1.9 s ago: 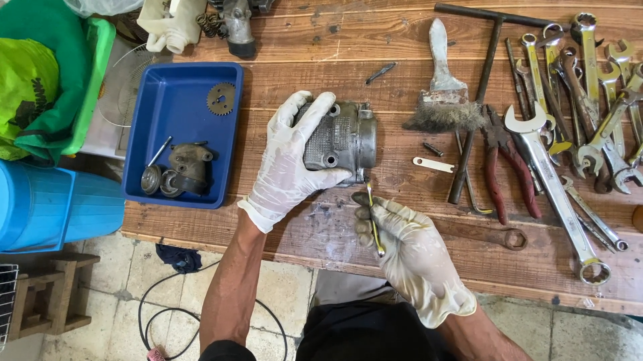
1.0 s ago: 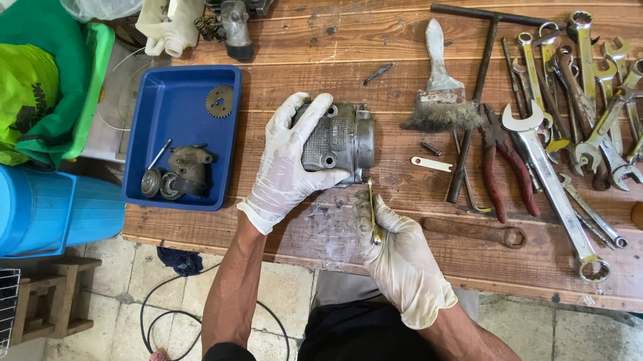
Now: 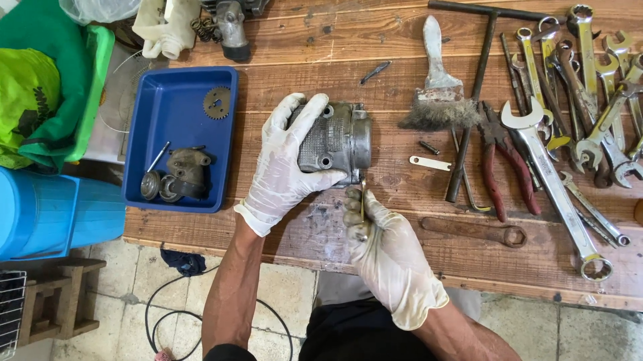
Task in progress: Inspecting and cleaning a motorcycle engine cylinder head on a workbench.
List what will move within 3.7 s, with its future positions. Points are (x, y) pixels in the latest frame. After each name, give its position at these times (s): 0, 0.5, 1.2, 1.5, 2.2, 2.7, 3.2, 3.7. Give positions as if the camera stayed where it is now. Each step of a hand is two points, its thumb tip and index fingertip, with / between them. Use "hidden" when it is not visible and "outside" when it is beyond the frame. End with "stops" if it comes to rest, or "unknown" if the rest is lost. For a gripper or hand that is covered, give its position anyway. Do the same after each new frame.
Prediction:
small combination wrench: (363, 204) (365, 188) (375, 202) (397, 196) (391, 183) (377, 194) (407, 198) (387, 170)
right hand: (368, 196)/(357, 191) (373, 199)/(361, 199) (380, 213)/(373, 216) (417, 212)/(399, 179) (394, 189)/(388, 176) (388, 203)/(375, 197) (399, 203)/(399, 188) (385, 166)/(386, 164)

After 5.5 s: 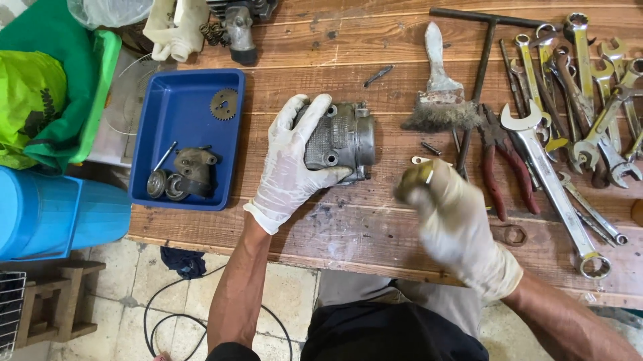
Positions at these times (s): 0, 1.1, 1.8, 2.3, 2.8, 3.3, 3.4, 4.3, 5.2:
small combination wrench: (426, 178) (392, 170) (387, 169) (386, 168) (390, 179) (387, 181) stops
left hand: (354, 175)/(326, 100) (351, 175)/(326, 101) (351, 174)/(326, 101) (352, 173)/(327, 101) (348, 181)/(332, 105) (345, 184)/(335, 106) stops
right hand: (421, 180)/(407, 174) (365, 174)/(366, 182) (367, 172)/(364, 182) (364, 172)/(363, 181) (362, 186)/(361, 184) (362, 186)/(362, 193) (362, 190)/(362, 191) (363, 188)/(359, 192) (360, 185)/(360, 187)

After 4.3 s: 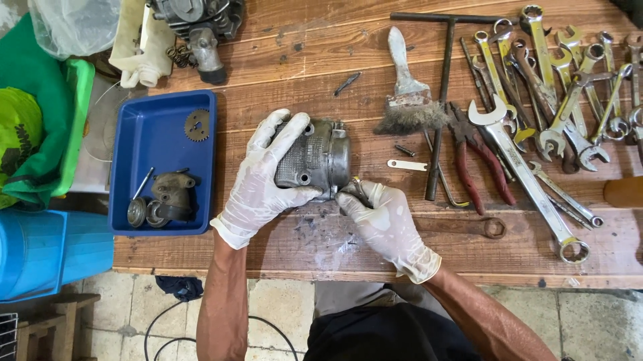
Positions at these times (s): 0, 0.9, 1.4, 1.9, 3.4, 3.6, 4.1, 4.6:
grey metal cylinder head: (301, 156) (302, 154) (304, 155) (305, 154) (304, 155) (301, 160) (301, 170) (302, 172)
left hand: (323, 194)/(304, 120) (322, 193)/(306, 119) (323, 193)/(305, 120) (323, 193)/(304, 120) (322, 194)/(305, 120) (324, 192)/(313, 118) (343, 190)/(364, 130) (343, 194)/(363, 154)

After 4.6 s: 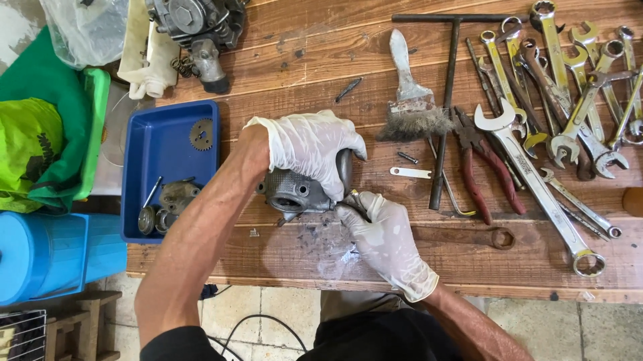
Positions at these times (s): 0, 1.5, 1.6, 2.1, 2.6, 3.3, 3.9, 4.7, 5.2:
round metal side cover: (343, 170) (338, 173) (336, 183) stops
small combination wrench: (359, 204) (361, 205) (357, 201) (358, 198) (361, 201) (362, 202) (364, 203) (371, 204) (407, 168)
left hand: (341, 203)/(362, 161) (346, 193)/(371, 157) (355, 183)/(370, 153) (373, 159)/(373, 149) (368, 155)/(372, 148) (369, 151)/(363, 154) (368, 150)/(362, 155) (365, 149)/(364, 154) (368, 150)/(369, 150)
right hand: (339, 209)/(340, 211) (338, 211)/(337, 206) (340, 208)/(336, 211) (340, 205)/(338, 208) (341, 207)/(338, 204) (343, 206)/(339, 205) (338, 208)/(339, 201) (344, 212)/(345, 202) (410, 170)/(402, 164)

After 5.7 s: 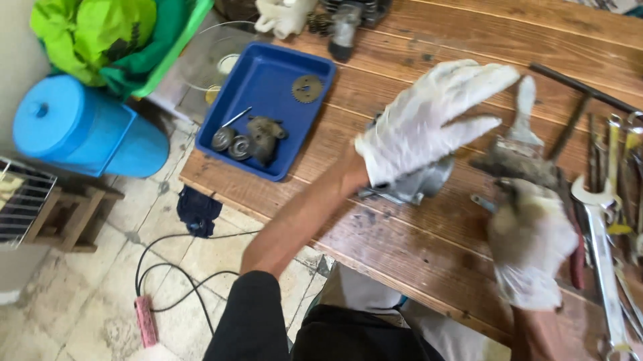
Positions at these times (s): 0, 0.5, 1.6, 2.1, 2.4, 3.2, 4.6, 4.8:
grey metal cylinder head: (397, 168) (397, 168) (397, 168) (397, 168) (397, 168) (393, 162) (398, 158) (397, 153)
round metal side cover: (435, 178) (435, 178) (435, 178) (435, 178) (435, 178) (435, 178) (437, 180) (451, 184)
small combination wrench: (477, 215) (450, 238) (406, 271) (401, 263) (401, 261) (483, 185) (460, 171) hidden
left hand: (491, 127)/(512, 79) (407, 222)/(416, 190) (224, 91)/(226, 78) (257, 69)/(265, 63) (251, 67)/(257, 66) (401, 216)/(439, 123) (411, 208)/(461, 153) (412, 205)/(456, 145)
right hand: (504, 194)/(509, 185) (424, 220)/(435, 209) (393, 262)/(396, 251) (387, 252)/(389, 246) (386, 251)/(389, 242) (430, 201)/(481, 152) (415, 198)/(439, 180) (424, 194)/(450, 185)

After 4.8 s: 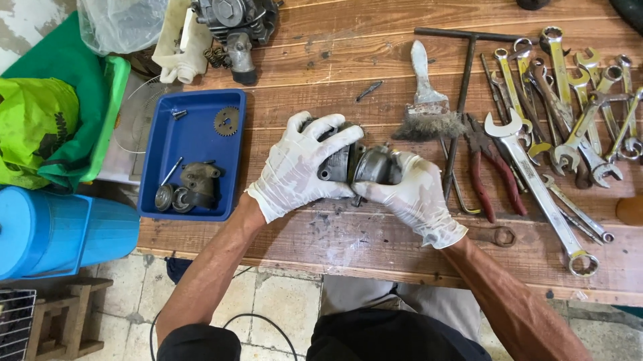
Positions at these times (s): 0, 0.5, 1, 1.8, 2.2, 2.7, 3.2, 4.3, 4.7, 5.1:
grey metal cylinder head: (325, 155) (334, 170) (331, 167) (304, 164) (300, 160) (303, 162) (319, 169) stops
round metal side cover: (374, 169) (409, 195) (413, 231) (388, 245) (383, 243) (387, 241) (384, 236) (384, 222) (376, 235) (243, 213)
left hand: (349, 200)/(361, 134) (349, 215)/(367, 145) (344, 199)/(327, 132) (305, 180)/(289, 120) (294, 172)/(282, 114) (297, 175)/(284, 115) (320, 198)/(302, 135) (338, 223)/(295, 161) (375, 296)/(351, 206) (263, 245)/(226, 171)
right hand: (352, 187)/(376, 169) (387, 220)/(398, 188) (400, 260)/(408, 221) (394, 273)/(379, 240) (393, 276)/(375, 230) (382, 283)/(379, 213) (394, 276)/(380, 208) (391, 256)/(389, 197) (383, 280)/(391, 205) (327, 284)/(348, 207)

